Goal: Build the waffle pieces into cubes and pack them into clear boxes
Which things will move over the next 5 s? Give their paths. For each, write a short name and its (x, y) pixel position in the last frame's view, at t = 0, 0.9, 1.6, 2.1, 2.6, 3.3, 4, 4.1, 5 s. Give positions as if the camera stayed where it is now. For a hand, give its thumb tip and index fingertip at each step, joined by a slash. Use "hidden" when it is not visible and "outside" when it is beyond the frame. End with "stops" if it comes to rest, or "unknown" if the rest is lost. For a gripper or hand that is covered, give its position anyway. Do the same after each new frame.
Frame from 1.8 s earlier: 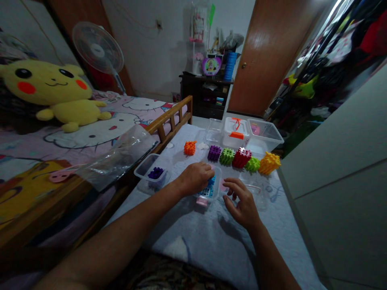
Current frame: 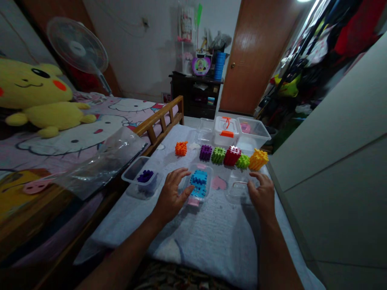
clear lid with handle: (242, 189) (235, 191) (203, 180) stops
left hand: (191, 185)/(192, 174) (192, 187)/(186, 175) (178, 177)/(186, 174) (189, 183)/(190, 181) stops
right hand: (250, 181)/(247, 175) (246, 180)/(242, 178) (214, 172)/(208, 172) (213, 174)/(205, 169) (214, 176)/(208, 170) (216, 173)/(216, 165) (215, 174)/(213, 165) stops

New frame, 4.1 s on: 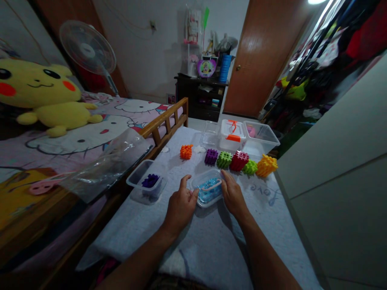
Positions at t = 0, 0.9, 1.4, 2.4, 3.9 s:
light blue waffle pieces: (209, 191) (210, 190) (215, 191) (175, 146) (169, 156)
clear box with pink latches: (209, 191) (209, 190) (214, 190) (176, 146) (169, 157)
clear lid with handle: (208, 186) (208, 185) (214, 183) (176, 140) (171, 150)
left hand: (197, 190)/(193, 177) (196, 189)/(195, 178) (212, 194)/(209, 189) (168, 132)/(168, 134) (172, 144)/(168, 138)
right hand: (221, 180)/(218, 170) (221, 180)/(217, 171) (231, 175)/(226, 172) (227, 178)/(225, 176) (225, 179)/(223, 177)

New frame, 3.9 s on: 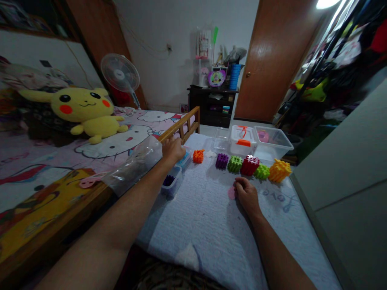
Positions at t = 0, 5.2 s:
orange waffle cube: (198, 156) (212, 159)
left hand: (185, 149)/(182, 144) (212, 157)/(212, 159)
right hand: (236, 182)/(234, 180) (209, 177)/(208, 164)

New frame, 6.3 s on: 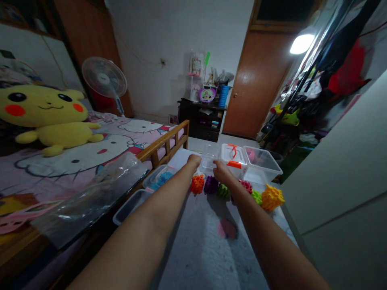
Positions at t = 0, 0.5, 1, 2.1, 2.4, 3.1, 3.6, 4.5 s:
clear plastic box: (207, 161) (209, 161) (208, 163) (223, 248) (216, 254) (213, 257) (208, 250) (211, 249)
plain clear lid: (209, 151) (211, 152) (210, 154) (226, 217) (221, 232) (223, 239) (259, 252) (269, 255)
right hand: (216, 170)/(211, 162) (214, 170)/(210, 163) (213, 170)/(209, 163) (251, 224)/(247, 212) (244, 232)/(239, 221) (241, 239)/(239, 229) (286, 234)/(282, 225) (267, 281)/(258, 262)

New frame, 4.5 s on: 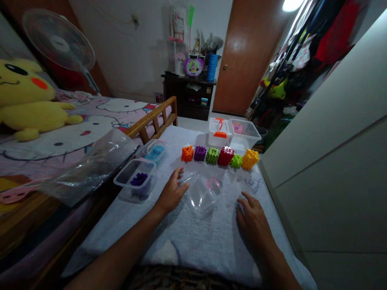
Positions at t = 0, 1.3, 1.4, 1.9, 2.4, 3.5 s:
left hand: (189, 183)/(185, 169) (191, 170)/(189, 165) (187, 166)/(183, 159) (188, 164)/(183, 144) (186, 162)/(192, 144) (188, 164)/(192, 144)
right hand: (241, 210)/(236, 201) (230, 184)/(233, 180) (227, 178)/(226, 176) (223, 175)/(219, 175) (222, 176)/(218, 176) (219, 178)/(217, 176)

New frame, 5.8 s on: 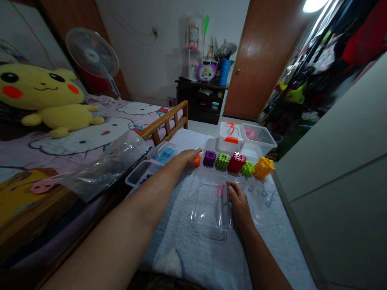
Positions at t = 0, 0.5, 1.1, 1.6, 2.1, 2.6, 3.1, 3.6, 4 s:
orange waffle cube: hidden (197, 161) (198, 161) (197, 161) (209, 168) (215, 208) (215, 213) (214, 215) (212, 214)
right hand: (229, 186)/(226, 184) (229, 186)/(225, 184) (234, 189)/(230, 181) (236, 195)/(231, 187) (234, 193)/(229, 183) (232, 192)/(226, 184) (236, 194)/(231, 187) stops

